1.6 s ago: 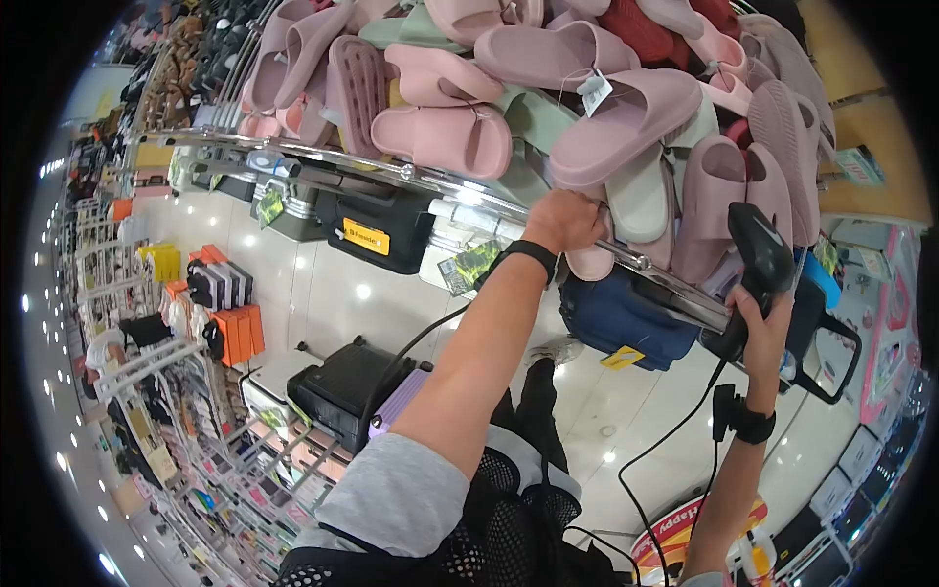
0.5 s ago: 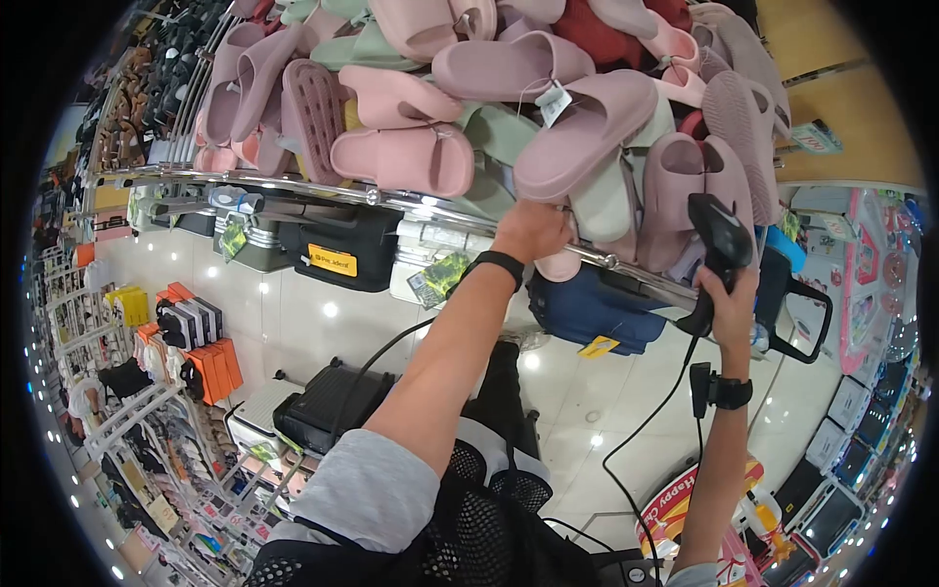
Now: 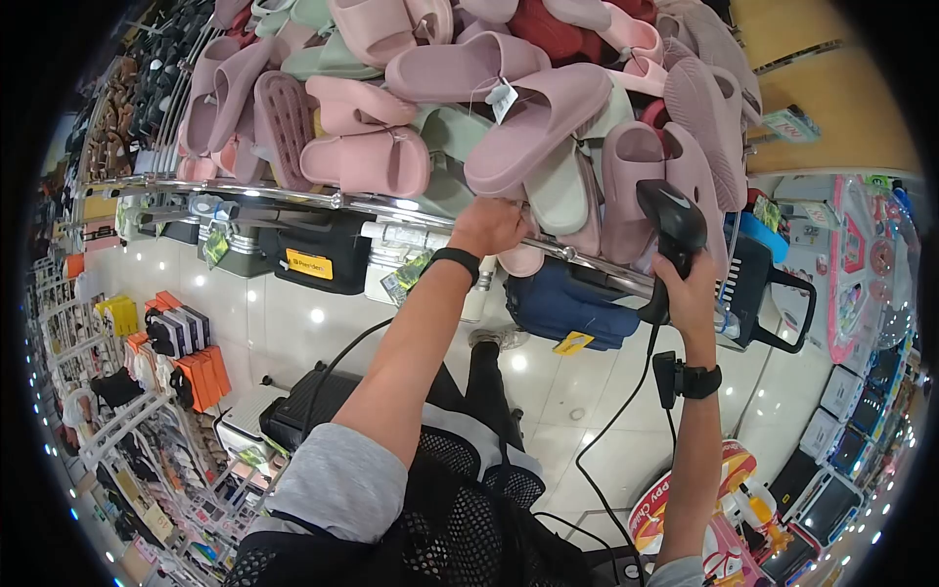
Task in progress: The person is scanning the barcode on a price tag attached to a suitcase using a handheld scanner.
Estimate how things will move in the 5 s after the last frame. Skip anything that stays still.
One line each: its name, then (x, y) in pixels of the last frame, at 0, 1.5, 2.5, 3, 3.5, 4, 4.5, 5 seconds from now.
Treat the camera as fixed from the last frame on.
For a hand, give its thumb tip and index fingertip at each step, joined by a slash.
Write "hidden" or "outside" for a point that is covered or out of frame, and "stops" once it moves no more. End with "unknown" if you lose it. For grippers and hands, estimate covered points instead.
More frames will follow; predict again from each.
left hand: (523, 218)/(504, 220) (522, 220)/(503, 221) (518, 223)/(501, 224) (351, 210)/(342, 183) (319, 215)/(308, 202) (336, 167)/(331, 176) (327, 154)/(324, 162) (326, 156)/(326, 160)

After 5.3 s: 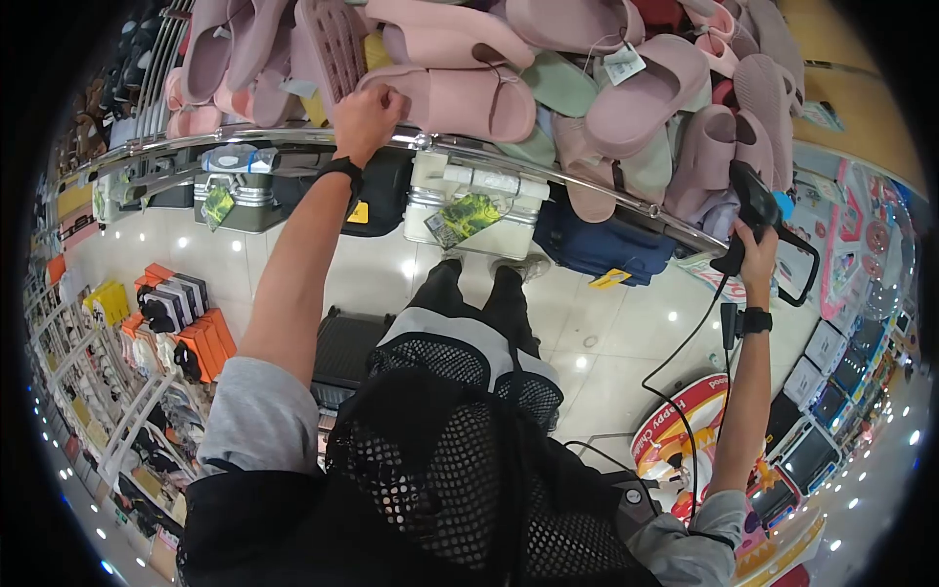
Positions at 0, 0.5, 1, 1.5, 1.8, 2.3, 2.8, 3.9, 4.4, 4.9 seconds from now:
black handheld barcode scanner: (754, 203) (752, 200) (751, 199) (753, 203) (756, 204) (757, 208) (756, 223) (748, 204) (743, 203) (740, 205)
left hand: (395, 90)/(392, 94) (394, 91)/(390, 94) (393, 89)/(387, 92) (414, 83)/(400, 89) (419, 72)/(405, 84) (528, 92)/(500, 67) (574, 151)/(561, 143) (562, 145)/(545, 137) (555, 147)/(550, 140) (565, 149)/(548, 143)
right hand: (739, 216)/(742, 215) (739, 215)/(741, 215) (737, 217)/(741, 210) (738, 218)/(738, 215) (740, 221)/(740, 216) (740, 222)/(739, 222) (742, 227)/(748, 230) (734, 229)/(740, 218) stops

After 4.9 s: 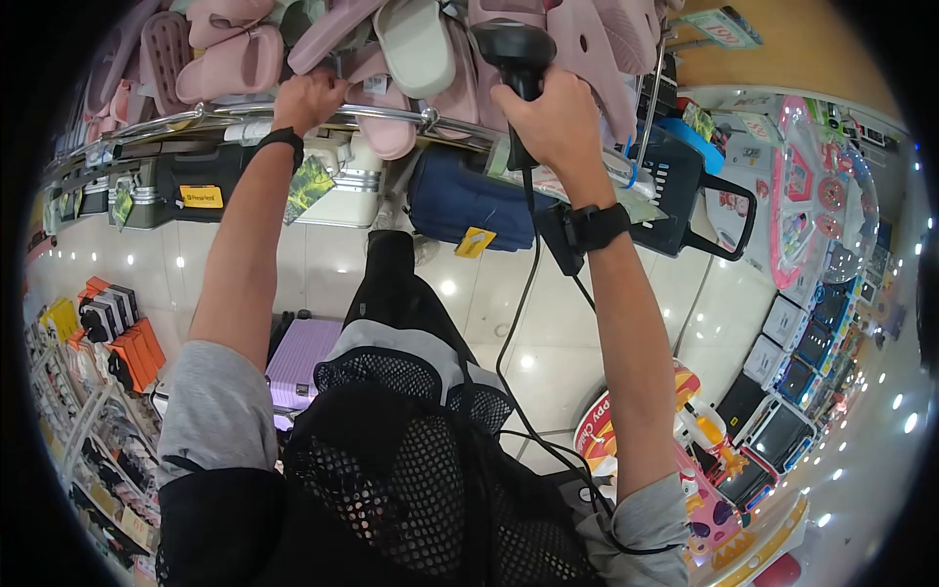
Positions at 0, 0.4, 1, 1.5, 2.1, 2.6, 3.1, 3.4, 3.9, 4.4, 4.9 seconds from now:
right hand: (500, 90)/(530, 91) (496, 85)/(528, 89) (498, 88)/(523, 84) (498, 83)/(529, 83) (502, 85)/(526, 81) (496, 88)/(519, 82) stops

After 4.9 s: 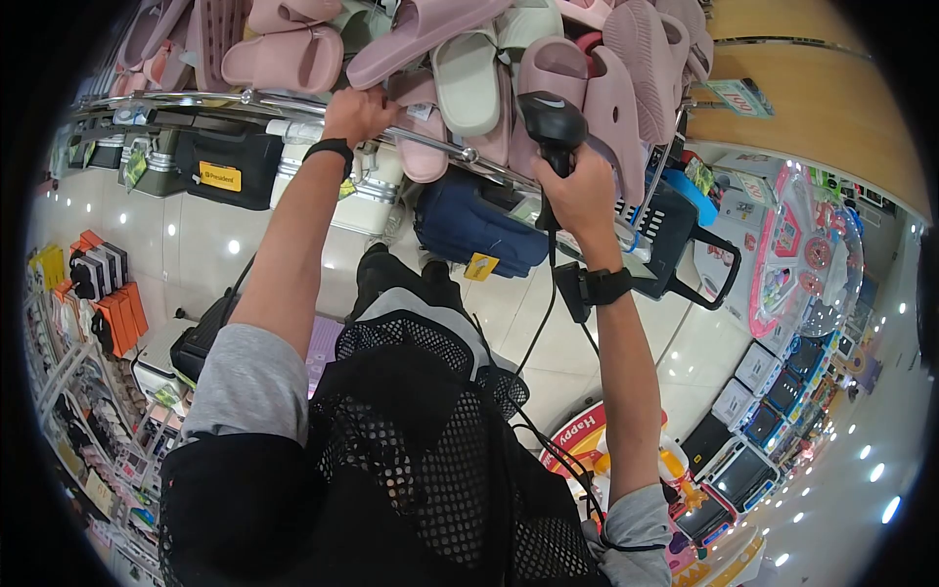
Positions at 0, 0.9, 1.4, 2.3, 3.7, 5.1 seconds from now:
black handheld barcode scanner: (552, 125) (551, 124) (550, 124) (558, 125) (580, 419) (700, 315)
left hand: (393, 98)/(378, 99) (392, 97)/(377, 99) (390, 97)/(377, 97) (380, 98)/(379, 95) (550, 198)/(553, 193) (657, 235)/(632, 224)
right hand: (538, 159)/(556, 151) (536, 155)/(557, 152) (535, 156)/(557, 152) (546, 157)/(566, 155) (557, 426)/(563, 416) (684, 329)/(682, 322)

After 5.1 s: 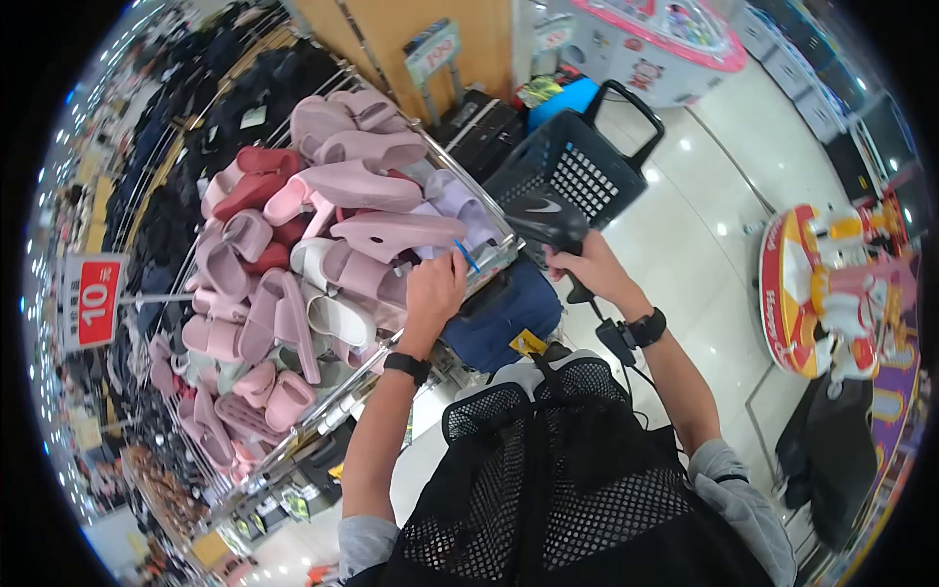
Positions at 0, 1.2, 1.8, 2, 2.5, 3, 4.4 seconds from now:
black handheld barcode scanner: (550, 225) (446, 263) (446, 261) (446, 260) (422, 251) (421, 237) (423, 240)
left hand: (459, 250)/(449, 266) (447, 282)/(442, 265) (440, 280)/(439, 267) (444, 282)/(441, 263) (445, 272)/(435, 262) (437, 260)/(439, 279) (438, 267)/(433, 278)
right hand: (553, 253)/(549, 249) (474, 271)/(464, 257) (472, 271)/(464, 258) (470, 270)/(463, 258) (440, 273)/(436, 266) stops

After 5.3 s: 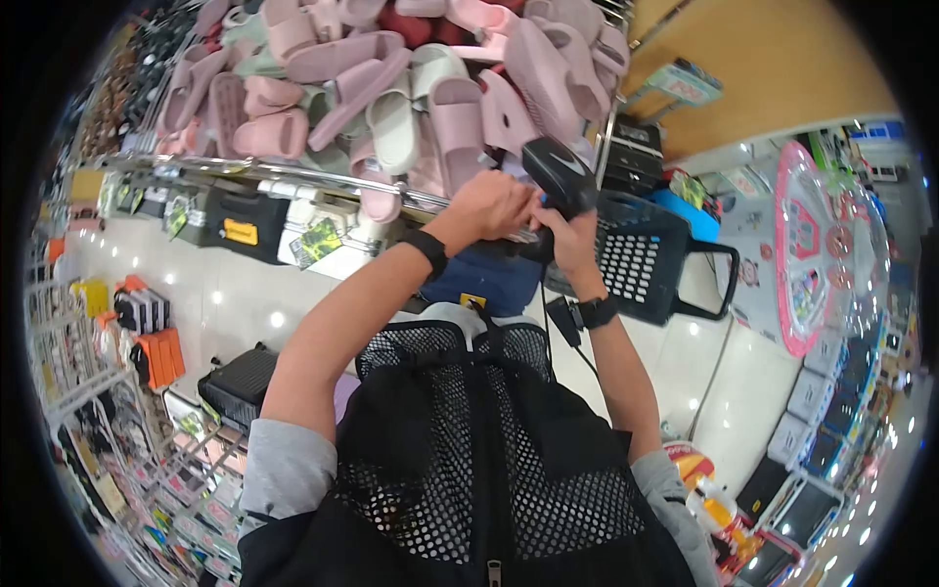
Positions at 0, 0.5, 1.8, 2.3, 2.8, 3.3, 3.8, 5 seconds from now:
black handheld barcode scanner: (559, 176) (633, 222) (620, 226) (535, 180) (514, 192) (526, 178) (535, 175) (534, 158)
left hand: (533, 203)/(517, 203) (534, 204)/(522, 198) (515, 201)/(520, 187) (442, 238)/(439, 219) (303, 386)/(297, 382) (289, 411)/(287, 405) (263, 332)/(268, 338) (284, 186)/(280, 182)
right hand: (538, 206)/(538, 192) (622, 249)/(619, 245) (606, 209)/(601, 218) (522, 209)/(534, 203) (494, 213)/(515, 205) (505, 196)/(526, 191) (512, 193)/(531, 190) (511, 166)/(524, 174)

